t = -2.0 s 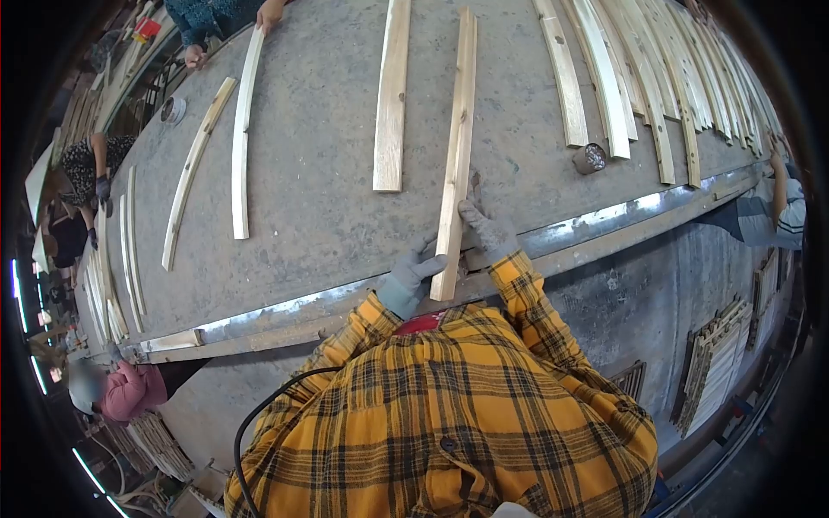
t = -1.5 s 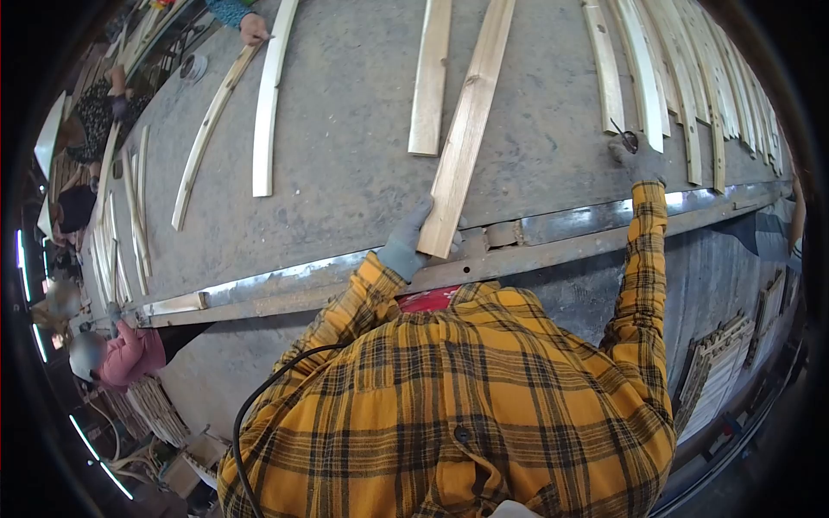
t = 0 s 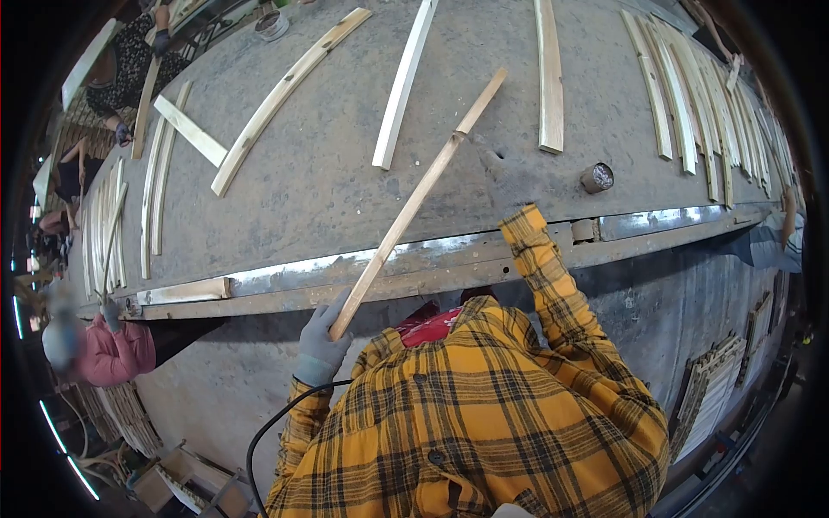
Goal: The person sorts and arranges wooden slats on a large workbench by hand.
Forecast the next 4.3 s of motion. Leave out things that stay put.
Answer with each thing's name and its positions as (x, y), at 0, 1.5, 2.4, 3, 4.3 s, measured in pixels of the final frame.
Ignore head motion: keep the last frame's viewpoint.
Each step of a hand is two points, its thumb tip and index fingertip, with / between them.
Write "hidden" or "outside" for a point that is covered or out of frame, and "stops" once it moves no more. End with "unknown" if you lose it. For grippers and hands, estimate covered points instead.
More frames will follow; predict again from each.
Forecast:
narrow metal putty knife: (477, 144) (527, 146) (484, 140) (504, 164) (614, 131)
tan wooden slat with small knots: (417, 197) (417, 181) (421, 179) (441, 170) (572, 89)
left hand: (347, 333)/(345, 289) (327, 314)/(331, 272) (321, 312)/(332, 263) (343, 309)/(345, 265) (554, 165)/(536, 142)
right hand: (480, 163)/(489, 159) (541, 158)/(537, 144) (496, 156)/(486, 137) (483, 174)/(491, 152) (622, 153)/(615, 143)

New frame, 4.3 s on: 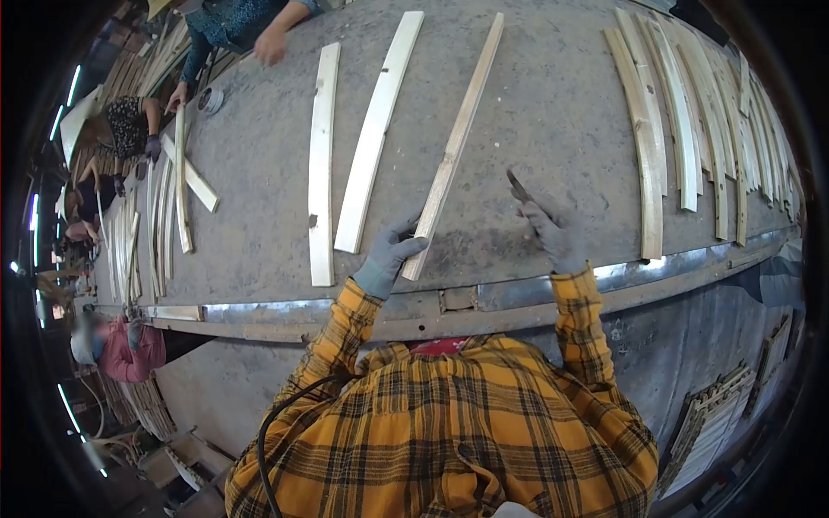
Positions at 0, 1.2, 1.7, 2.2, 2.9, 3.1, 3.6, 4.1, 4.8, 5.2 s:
narrow metal putty knife: (518, 186) (600, 175) (651, 232) (686, 202) (571, 227) (474, 227) (467, 235) (519, 220) (574, 171) (577, 202)
tan wooden slat with small knots: (457, 142) (562, 124) (619, 123) stops
two-tone wooden slat: (644, 140) (644, 140) (650, 138) (652, 118) (626, 116) (626, 116) hidden hidden hidden hidden
pale slat with filler patches: (376, 129) (382, 119) (385, 109) (383, 114) (407, 173) (414, 179) (432, 186) (471, 182) (599, 123) (599, 123)
pale slat with dark knots: (320, 162) (320, 162) (320, 162) (320, 162) (320, 162) (320, 162) (320, 162) (335, 176) (333, 193) (320, 208)
left hand: (425, 240)/(422, 208) (367, 209)/(355, 192) (373, 217)/(357, 184) (376, 217)/(358, 187) (394, 250)/(414, 242) (401, 252)/(424, 252) (397, 265)/(401, 263) (368, 254)/(341, 231) (367, 260)/(374, 264) (332, 273)/(353, 283)
right hand: (527, 215)/(519, 202) (573, 200)/(599, 177) (642, 241)/(664, 228) (659, 208)/(682, 196) (557, 224)/(563, 210) (451, 235)/(450, 228) (445, 247)/(442, 249) (482, 232)/(503, 210) (560, 178)/(569, 165) (567, 219)/(589, 184)

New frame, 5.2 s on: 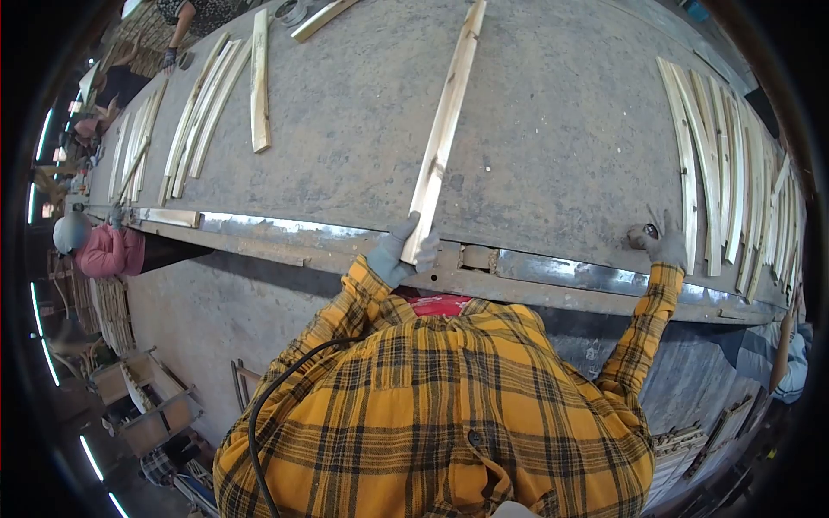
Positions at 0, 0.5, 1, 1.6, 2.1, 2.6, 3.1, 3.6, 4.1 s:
narrow metal putty knife: (654, 221) (651, 263) (618, 306) (311, 157) (264, 149) (266, 197) (276, 198) (406, 229) (350, 152)
small can of wood filler: (641, 237) (657, 277) (627, 322) (304, 162) (278, 158) stops
pale slat with dark knots: (444, 129) (631, 133) (665, 150) stops
curved slat with chalk mark: (259, 80) (259, 80) (259, 80) (259, 80) (245, 75) (236, 137) (237, 144) (381, 73) (416, 77)
tan slat with chalk number: (218, 110) (218, 110) (218, 110) (218, 110) (223, 102) (218, 142) (233, 144) (225, 142) (183, 158)
left hand: (414, 209)/(433, 227) (620, 205)/(610, 205) (620, 194)/(611, 185) (218, 158)/(207, 152) (214, 164)/(205, 154) (211, 198)/(227, 196) (224, 200)/(232, 197) (221, 202)/(227, 196) (178, 207)/(201, 198)
right hand: (642, 233)/(668, 210) (648, 270)/(662, 270) (612, 306)/(638, 300) (315, 170)/(326, 142) (257, 141)/(278, 119) (247, 209)/(264, 203) (257, 211)/(266, 211) (371, 225)/(399, 217) (332, 148)/(348, 134)

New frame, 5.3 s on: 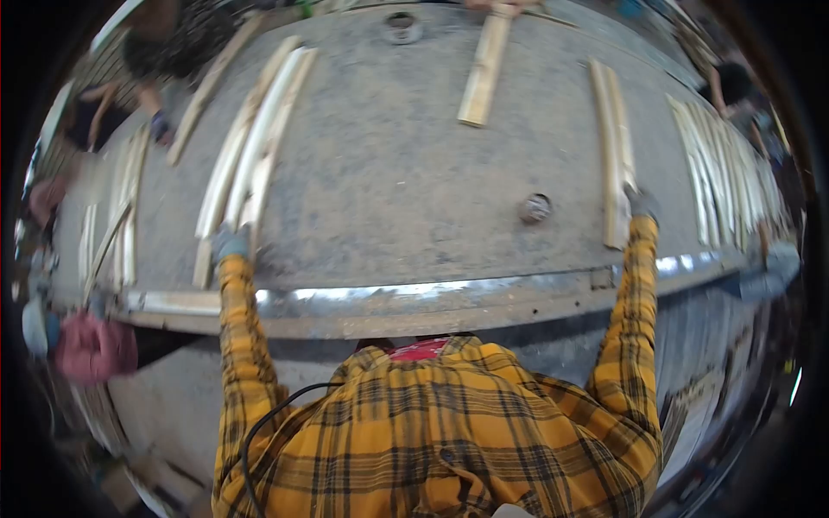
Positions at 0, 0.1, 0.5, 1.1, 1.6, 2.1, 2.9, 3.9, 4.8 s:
narrow metal putty knife: (614, 192) (617, 191) (605, 209) (408, 198) (334, 219) (581, 243) (494, 172) (280, 217) (296, 227)
tan slat with chalk number: (624, 136) (621, 133) (625, 141) (637, 154) stops
white wooden slat: (263, 136) (263, 136) (265, 144) (315, 190) (307, 201) (534, 171) (607, 132) stops
knotty slat with chalk loop: (273, 149) (273, 149) (273, 149) (273, 149) (273, 149) (276, 145) (290, 188) (241, 230) (255, 230)
left hand: (246, 224)/(224, 222) (245, 228)/(223, 220) (258, 235)/(240, 211) (321, 275)/(316, 248) (312, 286)/(327, 291) (274, 238)/(250, 221) (307, 290)/(276, 267) (250, 333)/(226, 293) (242, 288)/(274, 296)
right hand: (622, 188)/(633, 195) (609, 201)/(625, 205) (601, 215)/(608, 210) (397, 215)/(401, 208) (322, 235)/(328, 246) (546, 256)/(552, 240) (480, 196)/(479, 175) (304, 228)/(278, 215) (288, 238)/(296, 237)

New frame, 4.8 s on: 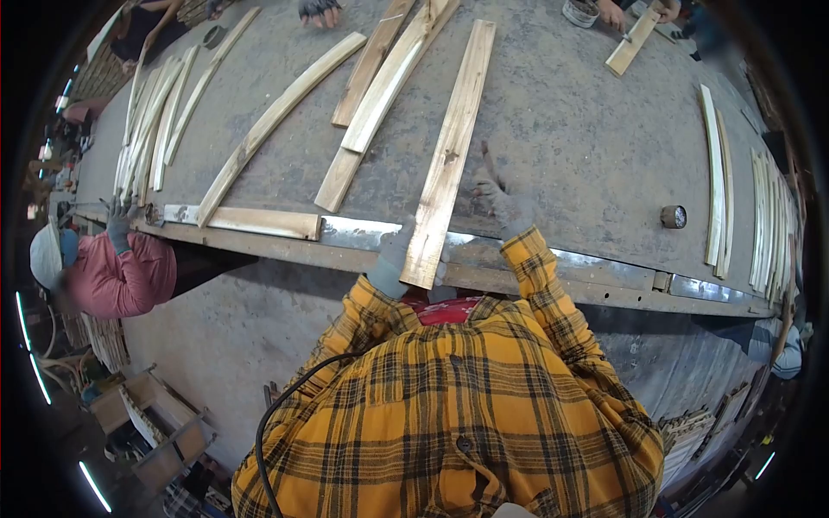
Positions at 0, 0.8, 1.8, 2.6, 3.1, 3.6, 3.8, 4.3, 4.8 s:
narrow metal putty knife: (490, 164) (531, 170) (476, 97) (468, 100) (466, 106) (500, 151) (547, 154) (636, 167) (526, 119)
small can of wood filler: (674, 216) (674, 216) (674, 216) (674, 216) (674, 216) (674, 216) (674, 216) (636, 181) (539, 130)
knotty slat with chalk loop: (449, 153) (417, 191) (382, 204) (378, 206) (375, 205) (392, 173) (445, 133) (583, 105) (502, 64)
left hand: (407, 214)/(446, 233) (336, 291)/(356, 311) (311, 331)/(325, 338) (304, 330)/(311, 331) (291, 329)/(295, 326) (305, 268)/(306, 262) (327, 244)/(326, 237) (556, 165)/(538, 146) (484, 137)/(470, 106)
right hand: (481, 173)/(479, 175) (530, 178)/(528, 171) (488, 112)/(479, 94) (481, 112)/(473, 102) (479, 113)/(470, 102) (498, 152)/(497, 151) (611, 194)/(618, 195) (626, 176)/(645, 174) (531, 132)/(552, 127)

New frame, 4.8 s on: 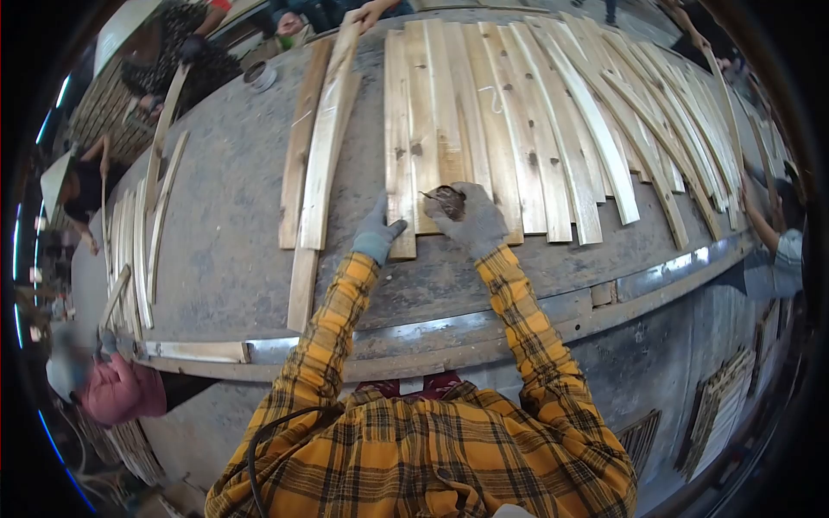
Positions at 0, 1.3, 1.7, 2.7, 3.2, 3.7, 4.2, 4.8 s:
narrow metal putty knife: (431, 197) (333, 292) (291, 240) (322, 116) (354, 235) (364, 229) (276, 267) (233, 294)
small can of wood filler: (448, 202) (351, 291) stops
knotty slat with chalk loop: (398, 140) (359, 160) stops
light knotty wooden slat: (324, 129) (324, 129) (324, 129) (258, 131) (189, 173) stops
brown wooden slat: (299, 142) (299, 142) (299, 142) (299, 142) (285, 145) (267, 189) (226, 269) (200, 314)
left hand: (406, 220)/(385, 192) (281, 292)/(274, 272) (269, 254)/(246, 232) (289, 204)/(280, 184) (305, 245)/(273, 212) (270, 271)/(248, 242) (225, 366)/(219, 329) (192, 373)/(209, 376)
right hand: (437, 211)/(462, 191) (333, 309)/(350, 278) (296, 268)/(305, 242) (338, 113)/(347, 112) (351, 245)/(384, 228) (364, 245)/(393, 215) (282, 286)/(284, 280) (234, 308)/(240, 304)

